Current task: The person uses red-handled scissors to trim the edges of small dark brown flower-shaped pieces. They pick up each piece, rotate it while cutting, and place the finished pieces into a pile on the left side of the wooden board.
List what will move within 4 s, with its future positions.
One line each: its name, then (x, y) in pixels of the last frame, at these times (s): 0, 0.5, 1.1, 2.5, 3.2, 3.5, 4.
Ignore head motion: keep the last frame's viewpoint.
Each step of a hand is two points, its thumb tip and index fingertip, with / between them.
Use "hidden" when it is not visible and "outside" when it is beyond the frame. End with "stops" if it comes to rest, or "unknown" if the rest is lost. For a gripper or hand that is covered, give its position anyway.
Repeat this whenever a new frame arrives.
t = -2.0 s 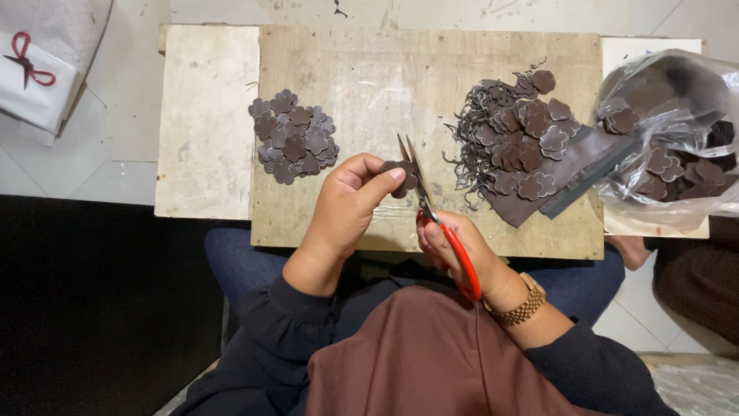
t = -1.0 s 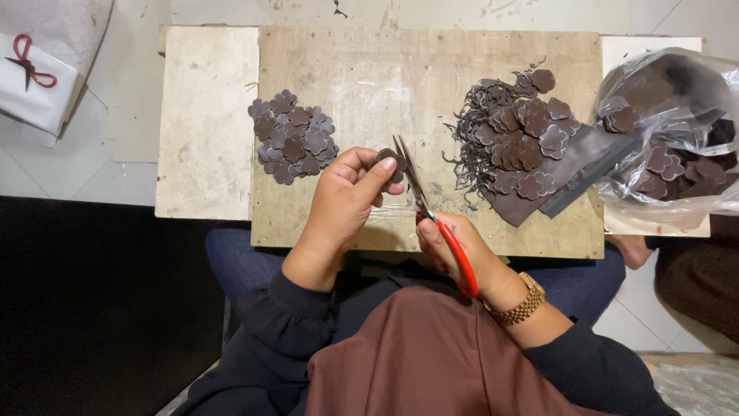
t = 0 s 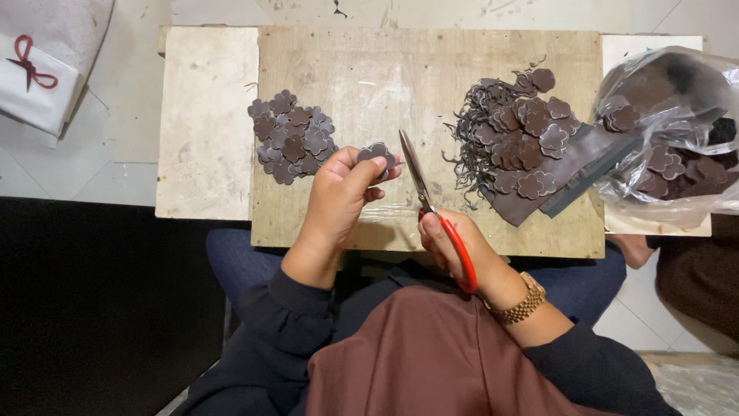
red-handled scissors: (427, 207) (422, 222) (422, 222) (427, 212) (424, 215) stops
dark brown flower-shaped piece: (376, 162) (389, 178) (391, 181) (398, 170) (392, 171) stops
left hand: (377, 160)/(380, 161) (389, 178)/(387, 184) (394, 183)/(389, 187) (401, 176)/(406, 181) (396, 175)/(399, 180) stops
right hand: (430, 215)/(431, 244) (424, 242)/(410, 245) (423, 239)/(410, 246) (432, 226)/(424, 244) (430, 228)/(424, 247) stops

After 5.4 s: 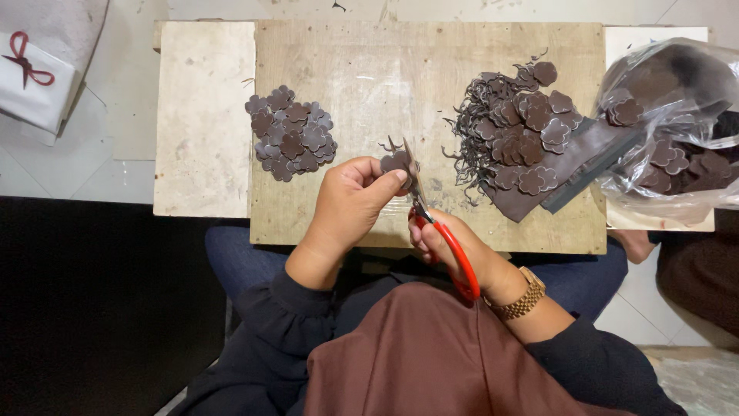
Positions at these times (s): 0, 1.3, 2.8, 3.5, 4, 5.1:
dark brown flower-shaped piece: (397, 171) (398, 173) (411, 180) (411, 180) (411, 187) (404, 181)
left hand: (398, 173)/(400, 181) (401, 174)/(401, 174) (411, 183)/(414, 183) (411, 183)/(409, 181) (409, 180)/(407, 181) (399, 175)/(399, 175)
right hand: (427, 229)/(418, 243) (430, 230)/(417, 241) (443, 238)/(408, 238) (437, 226)/(415, 237) (434, 227)/(405, 216) (429, 222)/(423, 239)

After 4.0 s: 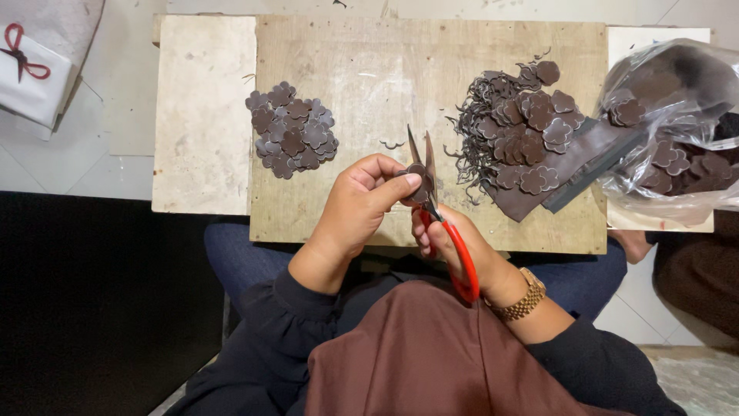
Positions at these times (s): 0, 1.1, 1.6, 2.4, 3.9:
dark brown flower-shaped piece: (413, 185) (406, 180) (394, 173) (392, 188) (387, 185)
left hand: (411, 178)/(409, 179) (402, 173)/(401, 173) (391, 164)/(393, 166) (391, 178)/(391, 181) (385, 174)/(385, 178)
right hand: (436, 225)/(406, 215) (431, 220)/(424, 238) (434, 215)/(430, 240) (425, 234)/(412, 242) (421, 229)/(423, 248)

